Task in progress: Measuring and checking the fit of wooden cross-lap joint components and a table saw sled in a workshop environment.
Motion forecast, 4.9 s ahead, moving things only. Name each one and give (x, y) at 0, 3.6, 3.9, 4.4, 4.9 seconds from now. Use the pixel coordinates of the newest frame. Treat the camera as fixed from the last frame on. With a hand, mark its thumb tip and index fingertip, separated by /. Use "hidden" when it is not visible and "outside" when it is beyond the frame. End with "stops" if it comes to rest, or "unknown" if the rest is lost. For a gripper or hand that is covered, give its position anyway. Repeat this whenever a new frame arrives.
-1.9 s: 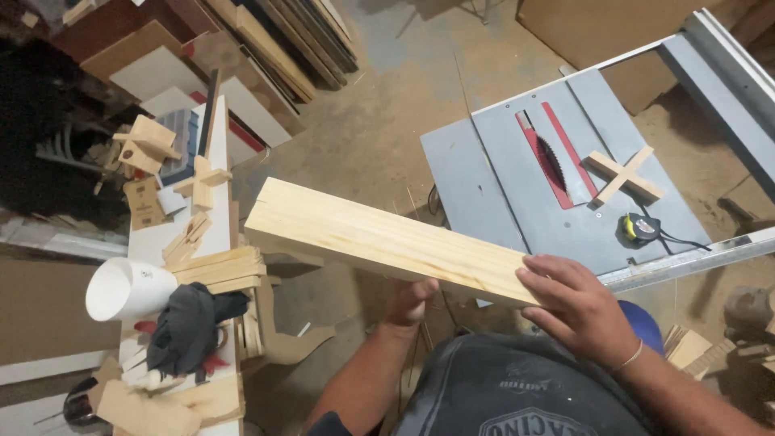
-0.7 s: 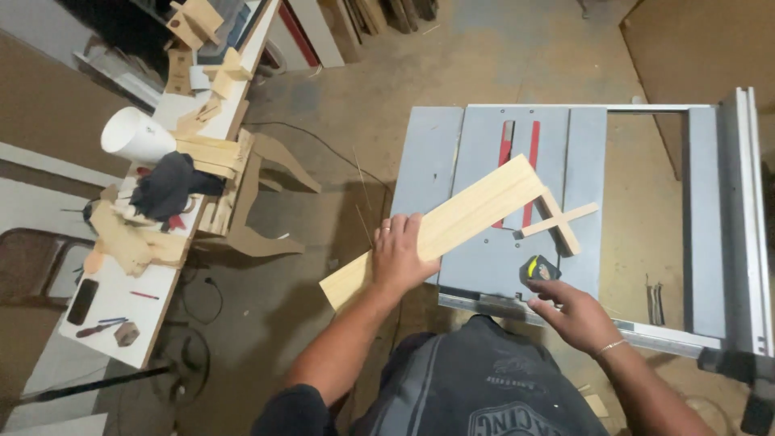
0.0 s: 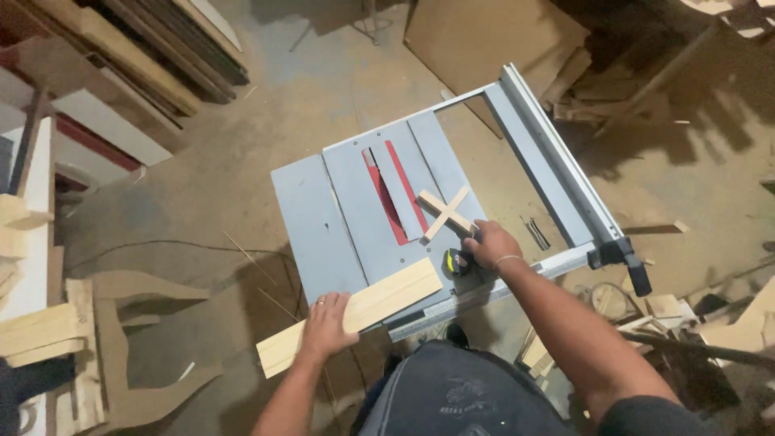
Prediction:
left hand: (357, 337)/(348, 300) outside outside outside (435, 425)/(420, 413)
right hand: (467, 240)/(476, 222) outside/(296, 424) outside outside outside

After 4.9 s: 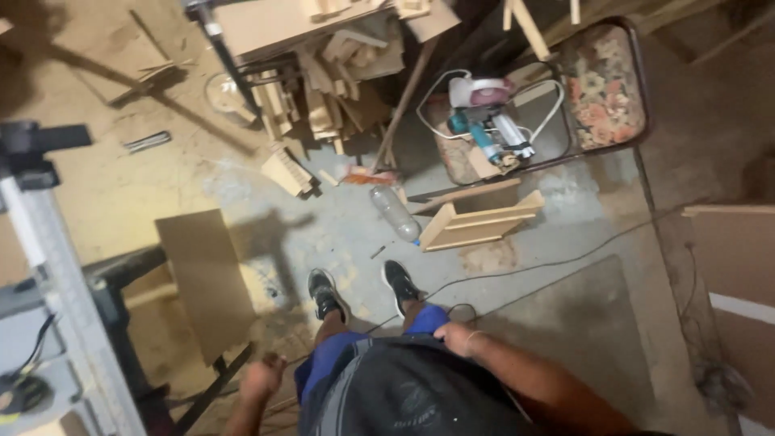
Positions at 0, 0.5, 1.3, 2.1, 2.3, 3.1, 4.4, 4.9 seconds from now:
wooden table saw sled: (478, 223) (478, 223) (489, 246) (363, 330) (314, 363) (46, 384) outside outside
left hand: (284, 355)/(278, 364) (427, 300)/(418, 300) (456, 332)/(450, 334) outside outside outside outside outside
right hand: (437, 343)/(436, 348) (485, 289)/(483, 291) (502, 252)/(497, 254) outside (431, 395)/(412, 359) (132, 336)/(147, 292) outside outside

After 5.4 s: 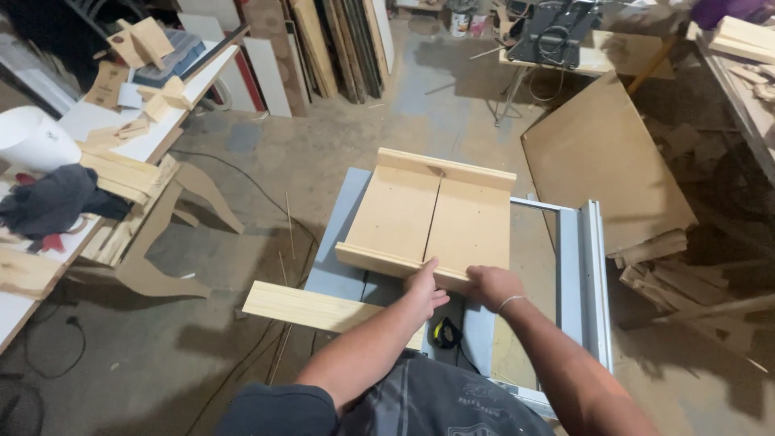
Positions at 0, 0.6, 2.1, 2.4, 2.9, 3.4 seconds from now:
pale wooden plank: (334, 315) (334, 315) (333, 316) (326, 314) (315, 284) (362, 293)
wooden table saw sled: (432, 222) (431, 207) (422, 209) (425, 211) (413, 266) (420, 267)
black and yellow tape measure: (446, 334) (446, 334) (449, 281) (445, 267) (443, 325) (522, 360)
left hand: (438, 258)/(425, 277) (398, 245)/(388, 234) (338, 334)/(346, 300) (322, 335)/(331, 297) (323, 303)/(326, 267) (369, 316)/(374, 281)
right hand: (462, 290)/(471, 281) (463, 268)/(468, 256) (439, 300)/(450, 263) (434, 273)/(443, 257) (432, 332)/(437, 312) (508, 365)/(529, 343)

